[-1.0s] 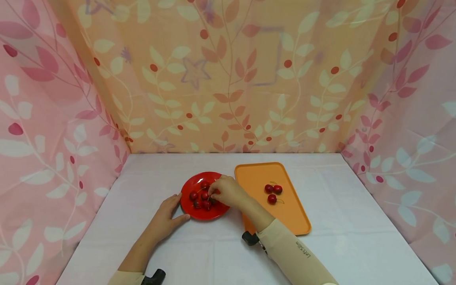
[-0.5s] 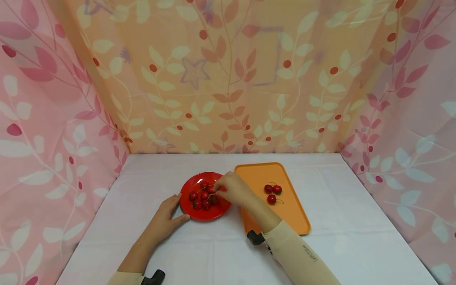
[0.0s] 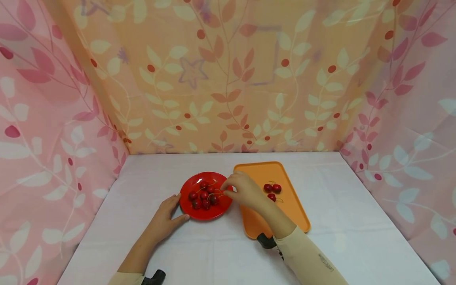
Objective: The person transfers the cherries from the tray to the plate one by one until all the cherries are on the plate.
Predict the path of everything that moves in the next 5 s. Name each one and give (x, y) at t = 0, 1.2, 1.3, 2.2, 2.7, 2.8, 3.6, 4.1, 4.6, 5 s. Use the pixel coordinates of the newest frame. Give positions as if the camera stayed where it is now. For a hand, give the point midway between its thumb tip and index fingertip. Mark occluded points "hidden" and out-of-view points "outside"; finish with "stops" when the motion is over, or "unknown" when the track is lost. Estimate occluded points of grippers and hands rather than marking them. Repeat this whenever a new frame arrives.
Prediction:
red cherry with stem: (271, 197) (271, 197) (271, 197) (271, 197) (271, 199) (271, 199) (270, 197) (261, 188) (247, 177) (237, 172)
right hand: (222, 193) (267, 194) (269, 194) (282, 200) (280, 202) (280, 202) (280, 200) (270, 189) (256, 177) (245, 171)

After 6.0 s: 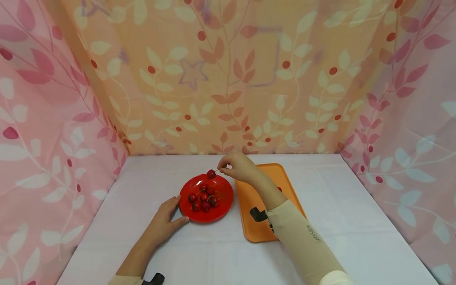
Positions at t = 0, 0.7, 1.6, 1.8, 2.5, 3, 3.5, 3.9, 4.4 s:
red cherry with stem: (211, 174) (198, 181) (196, 188) stops
right hand: (218, 171) (203, 178) (199, 187) (200, 188) (202, 189) (207, 185) (219, 176) (232, 173) (252, 171)

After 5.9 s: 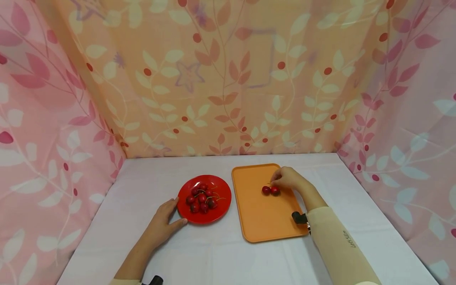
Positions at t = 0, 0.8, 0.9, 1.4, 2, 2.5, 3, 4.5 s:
red cherry with stem: (275, 191) (276, 191) (277, 191) (272, 185) (258, 181) (243, 181) (233, 182) (221, 197)
right hand: (271, 184) (273, 184) (272, 183) (268, 177) (254, 172) (238, 172) (228, 174) (216, 189)

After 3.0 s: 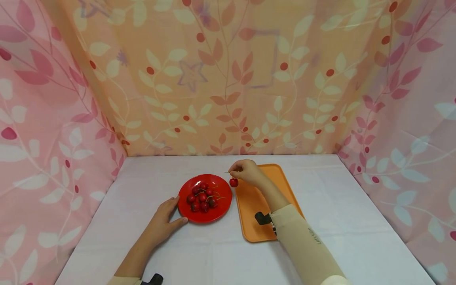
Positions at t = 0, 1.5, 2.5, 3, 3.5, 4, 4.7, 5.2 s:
red cherry with stem: (234, 182) (222, 196) stops
right hand: (229, 174) (217, 188) (227, 181) (241, 182) (254, 178) (269, 178) (270, 188) (266, 188)

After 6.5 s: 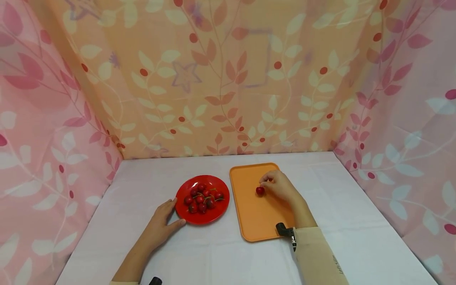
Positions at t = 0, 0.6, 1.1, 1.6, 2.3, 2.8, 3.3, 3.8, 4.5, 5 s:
red cherry with stem: (260, 191) (249, 186) (237, 183) (225, 180) (213, 182) (209, 186) stops
right hand: (260, 185) (248, 180) (236, 177) (225, 173) (215, 176) (212, 181) (212, 185) (213, 184) (217, 182) (225, 183)

